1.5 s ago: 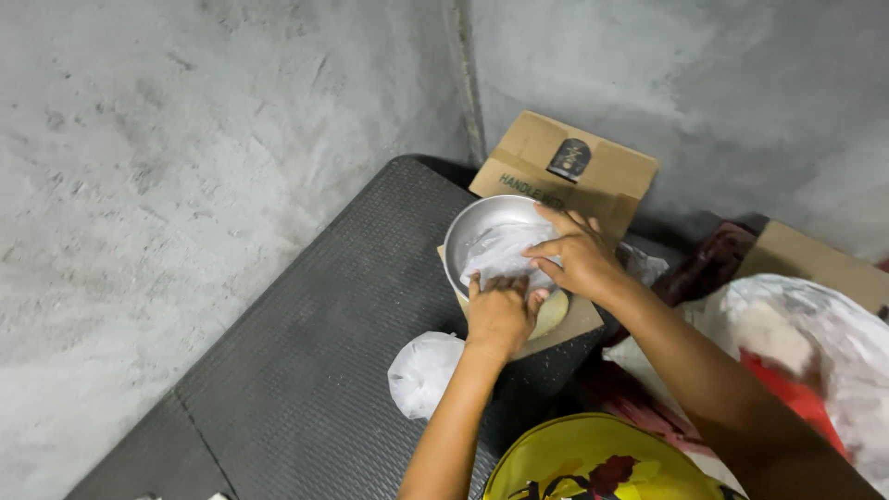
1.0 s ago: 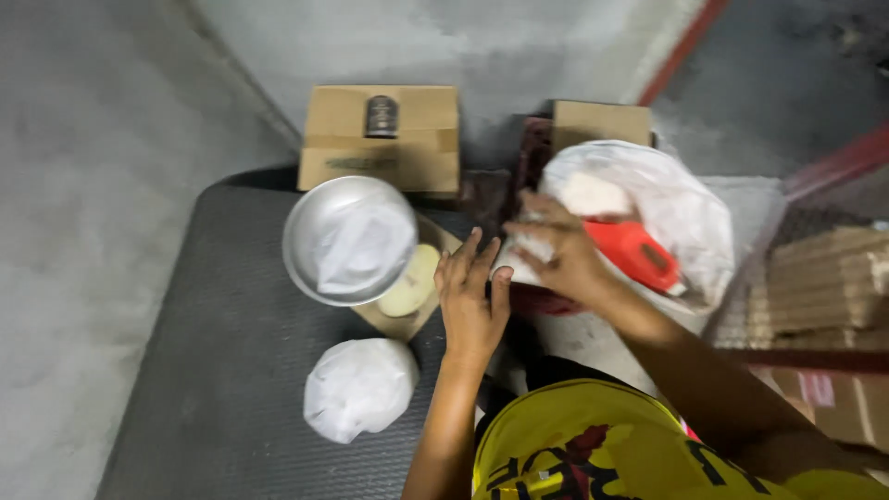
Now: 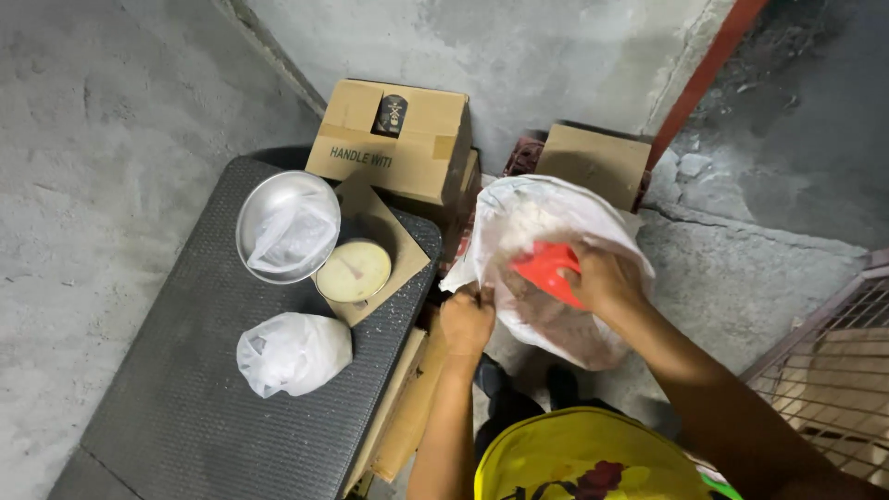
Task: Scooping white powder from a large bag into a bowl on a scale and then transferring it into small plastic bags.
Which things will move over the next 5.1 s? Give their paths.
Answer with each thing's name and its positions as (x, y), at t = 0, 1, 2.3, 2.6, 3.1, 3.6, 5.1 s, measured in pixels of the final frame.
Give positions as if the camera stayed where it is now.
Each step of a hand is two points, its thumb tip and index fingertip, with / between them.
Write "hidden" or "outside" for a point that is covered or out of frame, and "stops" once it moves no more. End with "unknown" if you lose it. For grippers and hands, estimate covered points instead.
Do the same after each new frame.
red plastic scoop: (553, 271) (543, 275) (553, 252) (564, 254) (552, 298) (543, 283) (334, 244)
small clear plastic bag: (292, 233) (292, 233) (292, 233) (292, 233) (292, 233) (292, 233) (309, 243)
large white woven sack: (553, 267) (556, 242) (557, 258) (558, 252) (553, 248) (557, 253) (497, 286)
left hand: (490, 284)/(483, 294) (494, 272)/(488, 283) (491, 283)/(484, 292) (492, 281)/(485, 286) (498, 283)/(487, 290) (501, 284)/(490, 296) (287, 253)/(290, 233)
right hand: (561, 273)/(569, 250) (548, 276)/(554, 250) (565, 266)/(572, 232) (573, 266)/(577, 237) (552, 305)/(565, 298) (553, 297)/(561, 275) (336, 250)/(331, 212)

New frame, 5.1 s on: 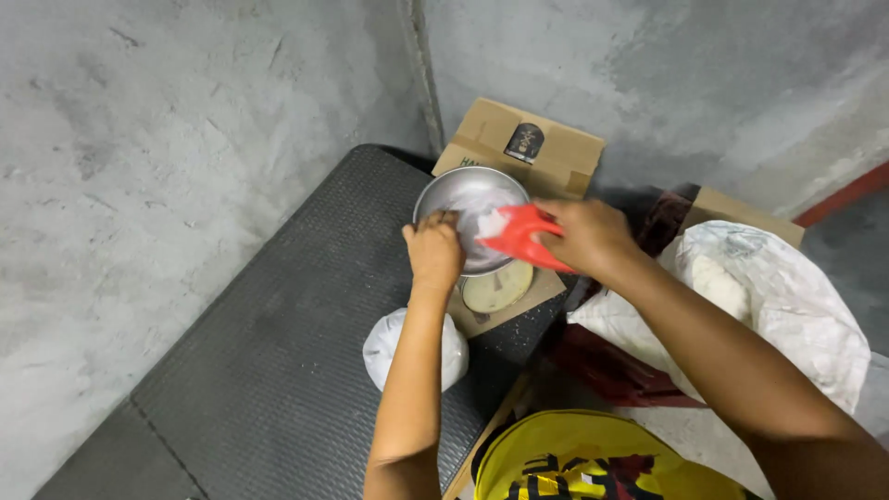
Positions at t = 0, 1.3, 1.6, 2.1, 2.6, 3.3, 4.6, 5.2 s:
red plastic scoop: (525, 235) (801, 379) (751, 385) (732, 354) (696, 327) (678, 329) (611, 245) (496, 217)
small clear plastic bag: (475, 229) (466, 201) (466, 201) (466, 201) (466, 201) (466, 201) (472, 229) (460, 215)
large white woven sack: (743, 312) (733, 305) (745, 302) (777, 302) (766, 291) (759, 303) (734, 340) (734, 340)
left hand: (449, 234)/(455, 215) (644, 349)/(627, 348) (659, 337)/(635, 340) (666, 337)/(648, 342) (680, 338)/(662, 342) (674, 342)/(656, 345) (484, 271)/(457, 242) (465, 249)/(445, 228)
right hand: (536, 240)/(536, 203) (833, 375)/(825, 353) (768, 390)/(772, 360) (745, 366)/(751, 348) (702, 350)/(717, 348) (687, 342)/(699, 340) (635, 247)/(663, 235) (507, 216)/(511, 204)

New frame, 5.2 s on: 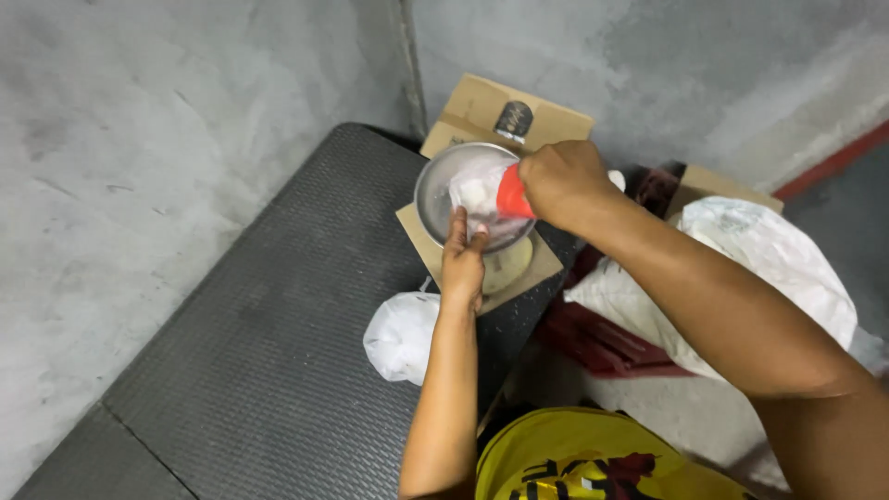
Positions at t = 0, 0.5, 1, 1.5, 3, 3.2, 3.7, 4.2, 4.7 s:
red plastic scoop: (515, 193) (682, 245) (821, 332) (793, 316) (767, 326) (792, 328) (708, 275) (524, 185) (526, 200)
small clear plastic bag: (476, 193) (502, 194) (502, 194) (502, 194) (502, 194) (502, 194) (502, 194) (475, 191) (465, 202)
large white woven sack: (729, 285) (729, 285) (729, 285) (769, 261) (736, 285) stops
left hand: (483, 226)/(460, 207) (598, 264)/(556, 222) (780, 339)/(736, 275) (726, 323)/(695, 272) (713, 349)/(683, 297) (725, 345)/(681, 293) (617, 286)/(568, 238) (481, 232)/(459, 206) (475, 239)/(452, 207)
right hand: (527, 191)/(529, 179) (711, 258)/(731, 262) (861, 342)/(868, 354) (814, 331)/(829, 330) (789, 345)/(801, 339) (812, 347)/(822, 340) (743, 279)/(751, 260) (532, 189)/(540, 175) (552, 208)/(551, 186)

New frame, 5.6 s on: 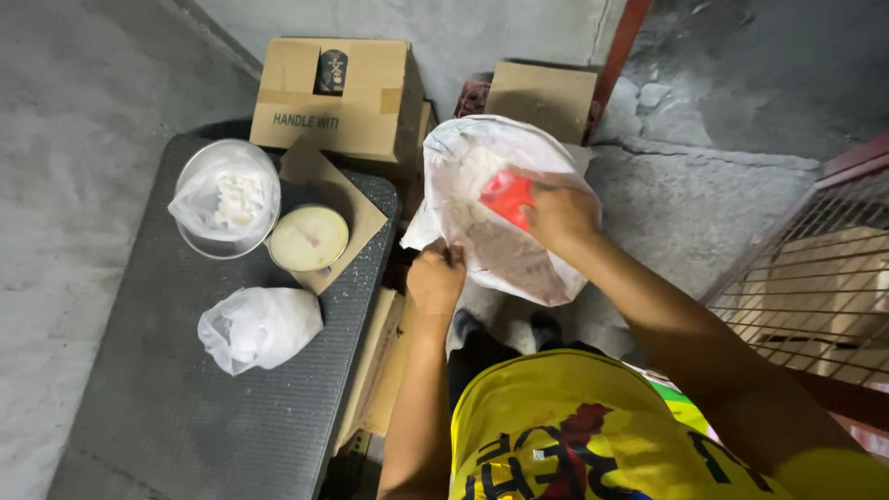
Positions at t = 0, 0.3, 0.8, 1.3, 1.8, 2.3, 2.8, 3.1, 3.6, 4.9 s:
red plastic scoop: (508, 197) (496, 215) (464, 228) (474, 200) (511, 252) (499, 223) (494, 221) (509, 220) (319, 243) (526, 193)
large white woven sack: (503, 208) (498, 199) (489, 200) (486, 200) (486, 195) (495, 196) (486, 197) (497, 226) (440, 306) (440, 306)
left hand: (460, 245)/(446, 259) (437, 248)/(428, 249) (433, 244)/(426, 247) (436, 246)/(429, 251) (447, 246)/(439, 257) (449, 248)/(443, 253) (439, 248)/(430, 264) (425, 264)/(412, 261) (241, 290)/(202, 279) (361, 254)/(328, 227)
right hand: (521, 212)/(535, 202) (516, 218)/(521, 191) (498, 232)/(493, 229) (497, 211)/(512, 207) (517, 262)/(535, 265) (502, 234)/(519, 233) (508, 225)/(523, 222) (537, 225)/(551, 218) (333, 233)/(357, 211) (573, 175)/(563, 192)

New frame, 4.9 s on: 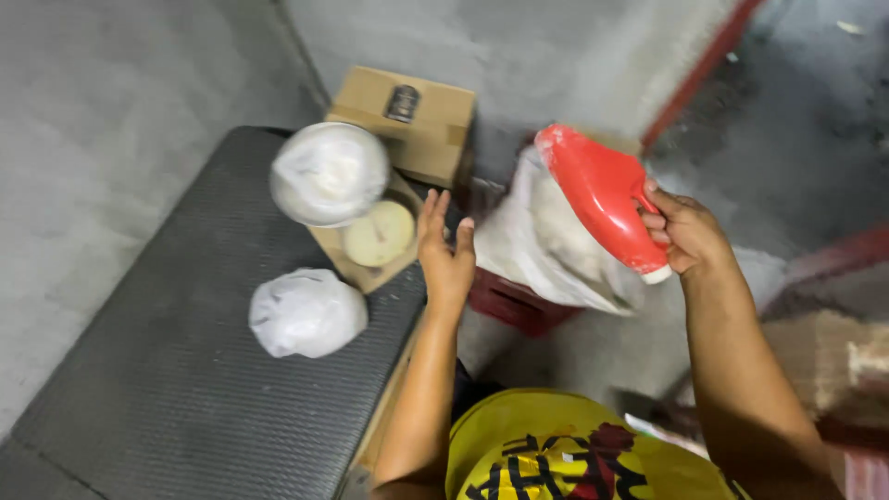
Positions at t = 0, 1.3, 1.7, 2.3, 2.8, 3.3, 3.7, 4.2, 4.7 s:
red plastic scoop: (604, 199) (536, 252) (511, 252) (552, 249) (555, 237) (436, 205) (344, 160) (313, 159) (308, 156)
small clear plastic bag: (328, 172) (328, 172) (328, 172) (328, 172) (328, 172) (328, 172) (298, 176) (308, 186) (301, 177)
large white woven sack: (556, 239) (553, 209) (541, 216) (549, 220) (556, 218) stops
left hand: (467, 221)/(445, 192) (483, 240)/(463, 221) (475, 240)/(463, 225) (499, 244)/(463, 215) (523, 251)/(478, 219) (378, 238)/(334, 212) (312, 205)/(285, 184) (308, 203)/(293, 188) (300, 204)/(284, 186)
right hand: (650, 184)/(638, 200) (539, 256)/(555, 259) (514, 257)/(527, 264) (563, 252)/(576, 258) (577, 238)/(587, 243) (460, 208)/(472, 200) (344, 150)/(367, 142) (315, 148)/(325, 142) (309, 152)/(330, 142)

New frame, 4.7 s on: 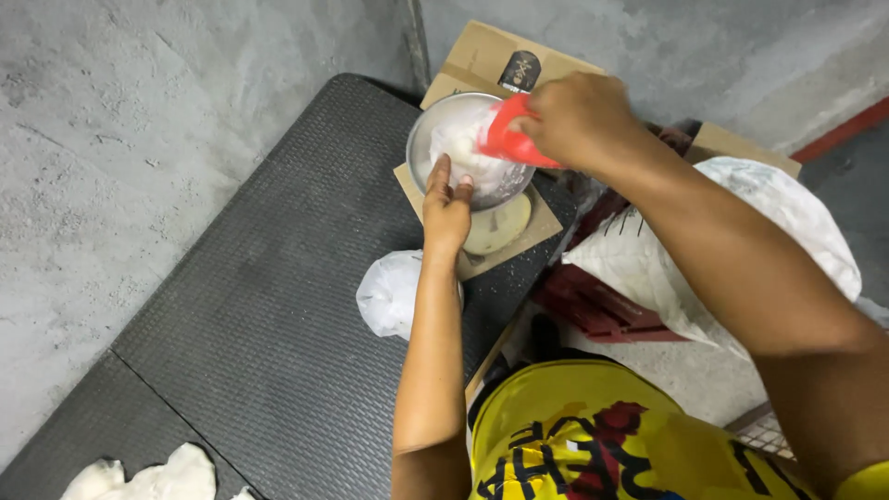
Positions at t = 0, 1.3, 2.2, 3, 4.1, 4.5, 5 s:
red plastic scoop: (514, 133) (736, 282) (656, 264) (645, 264) (792, 247) (771, 212) (552, 152)
large white woven sack: (722, 253) (678, 248) (687, 257) (683, 253) (718, 240) (719, 260) (719, 260)
left hand: (466, 179)/(448, 156) (634, 251)/(600, 231) (628, 258)/(616, 244) (630, 255)/(617, 237) (714, 250)/(671, 228) (713, 234)/(671, 203) (482, 211)/(455, 191)
right hand: (520, 130)/(540, 123) (759, 283)/(761, 281) (667, 264)/(671, 263) (654, 276)/(664, 289) (819, 261)/(824, 257) (810, 222)/(812, 210) (566, 150)/(574, 134)

